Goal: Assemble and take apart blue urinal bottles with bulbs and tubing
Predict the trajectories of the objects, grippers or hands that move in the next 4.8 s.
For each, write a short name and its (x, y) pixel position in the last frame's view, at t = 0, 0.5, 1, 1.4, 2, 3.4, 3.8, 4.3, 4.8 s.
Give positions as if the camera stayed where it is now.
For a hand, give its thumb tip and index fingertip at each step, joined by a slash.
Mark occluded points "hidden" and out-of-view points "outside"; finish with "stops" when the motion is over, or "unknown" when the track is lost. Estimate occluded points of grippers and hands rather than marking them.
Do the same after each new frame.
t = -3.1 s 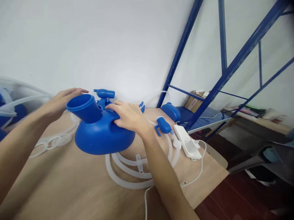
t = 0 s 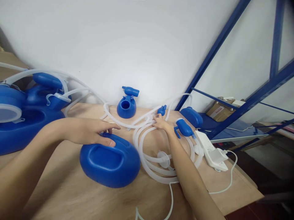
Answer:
blue bulb-shaped receiver: (162, 111) (162, 111) (158, 112) (154, 114) (154, 113) (153, 112) (151, 112) (145, 113) (156, 110)
long translucent corrugated hose: (156, 159) (156, 158) (155, 152) (151, 154) (148, 154) (152, 162) (151, 165) (147, 165) (160, 167)
left hand: (115, 143)/(118, 127) (117, 145)/(120, 128) (117, 144)/(119, 128) (118, 145)/(119, 128) (117, 144)/(120, 128) (123, 141)/(127, 121) (143, 132)/(144, 119) (143, 134)/(145, 126) (147, 133)/(144, 122)
right hand: (153, 125)/(152, 120) (152, 121)/(150, 112) (154, 108)/(157, 112) (156, 115)/(157, 114) (157, 114)/(154, 113) (158, 116)/(151, 111) (157, 115)/(149, 115) (150, 116)/(142, 116) (162, 109)/(160, 107)

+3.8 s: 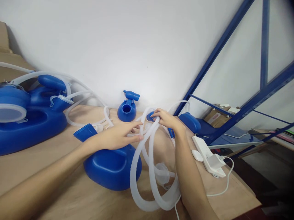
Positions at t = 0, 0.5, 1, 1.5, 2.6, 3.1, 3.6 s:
blue bulb-shaped receiver: (151, 116) (145, 117) (156, 114) (160, 103) (140, 107) (128, 111) (134, 105)
long translucent corrugated hose: (152, 168) (148, 168) (161, 169) (161, 170) (153, 165) stops
translucent tethered cap: hidden hidden hidden (142, 100) (108, 98) (99, 120) (99, 122)
white rim ring: hidden hidden hidden hidden (119, 101) (108, 107) (118, 96)
left hand: (145, 135)/(145, 123) (144, 137)/(145, 130) (149, 137)/(144, 126) (141, 117)/(133, 98) (106, 84)/(113, 91) (111, 113)/(109, 109) (120, 114)/(120, 115)
right hand: (157, 119)/(149, 119) (150, 120)/(142, 120) (162, 114)/(160, 112) (185, 108)/(183, 104) (143, 115)/(146, 96) (129, 113)/(130, 100) (141, 100)/(133, 98)

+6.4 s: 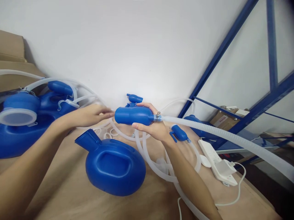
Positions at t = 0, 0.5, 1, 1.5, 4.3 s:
blue bulb-shaped receiver: (134, 116) (119, 111) (119, 116) (112, 109) (97, 146)
long translucent corrugated hose: (158, 169) (157, 168) (159, 170) (159, 170) (142, 179)
left hand: (118, 111)/(119, 112) (116, 94)/(114, 105) (118, 97)/(112, 109) (108, 90)/(102, 101) (109, 156)/(95, 137)
right hand: (131, 124)/(137, 103) (145, 122)/(147, 109) (146, 123)/(140, 119) (142, 121)/(137, 126) (133, 157)/(133, 156)

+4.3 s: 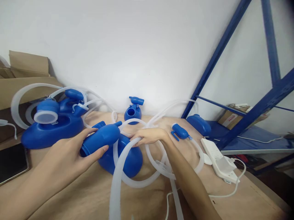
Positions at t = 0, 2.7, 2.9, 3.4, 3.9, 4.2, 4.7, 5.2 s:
blue bulb-shaped receiver: (101, 139) (134, 97) (134, 97) (135, 100) stops
blue bulb-shaped receiver: (181, 131) (181, 131) (181, 131) (184, 125) (188, 118) (167, 97) (136, 107) (135, 108)
long translucent corrugated hose: (138, 168) hidden (143, 133) (136, 160) (122, 178) stops
long translucent corrugated hose: (201, 160) (201, 160) (201, 160) (201, 160) (164, 173) (160, 170) (161, 162) (159, 163)
translucent tethered cap: hidden hidden hidden hidden hidden (156, 89) (121, 101) hidden
left hand: (108, 143)/(99, 132) (151, 105)/(151, 102) (151, 105)/(151, 101) (132, 130)/(140, 121) (127, 128)/(133, 117) (142, 109)/(136, 83) (133, 101)/(130, 98) (128, 98)/(129, 97)

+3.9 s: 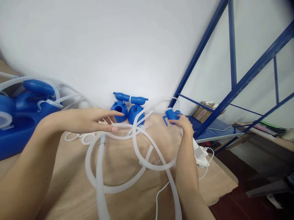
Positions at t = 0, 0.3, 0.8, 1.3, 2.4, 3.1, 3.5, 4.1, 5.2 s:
blue bulb-shaped receiver: (173, 114) (158, 95) (126, 105) (125, 105) (122, 105) (122, 104) (127, 101) (138, 97) (117, 104)
long translucent corrugated hose: (152, 167) (154, 171) (153, 163) (151, 164) (156, 166) (150, 164) (151, 166) (149, 164) (144, 168)
translucent tethered cap: hidden (147, 86) (108, 98) hidden hidden (104, 121) (104, 122) (99, 128) (87, 133)
white rim ring: hidden hidden hidden hidden hidden (108, 97) (114, 92) (126, 86) (98, 93)
left hand: (115, 128)/(122, 115) (133, 107)/(125, 78) (123, 99)/(118, 94) (116, 95)/(117, 94) (106, 83)/(111, 90) (106, 106)/(107, 100) (120, 107)/(118, 108) (112, 110)/(103, 113) (121, 103)/(108, 93)
right hand: (169, 120)/(176, 116) (158, 105)/(166, 84) (139, 100)/(136, 102) (136, 104)/(139, 108) (122, 117)/(129, 100) (125, 112)/(128, 100) (129, 107)/(132, 100) (137, 104)/(145, 94) (125, 116)/(127, 96)

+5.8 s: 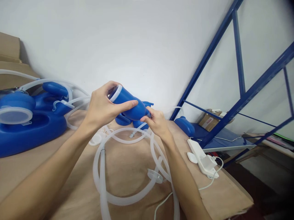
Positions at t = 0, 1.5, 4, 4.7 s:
blue bulb-shaped receiver: (130, 105) (132, 111) (81, 129) (81, 129)
long translucent corrugated hose: (120, 189) (120, 189) (122, 202) (132, 188)
long translucent corrugated hose: (162, 169) (162, 163) (171, 160) (171, 160)
right hand: (137, 114)/(142, 117) (139, 119)/(148, 122) outside/(166, 174) outside/(162, 203)

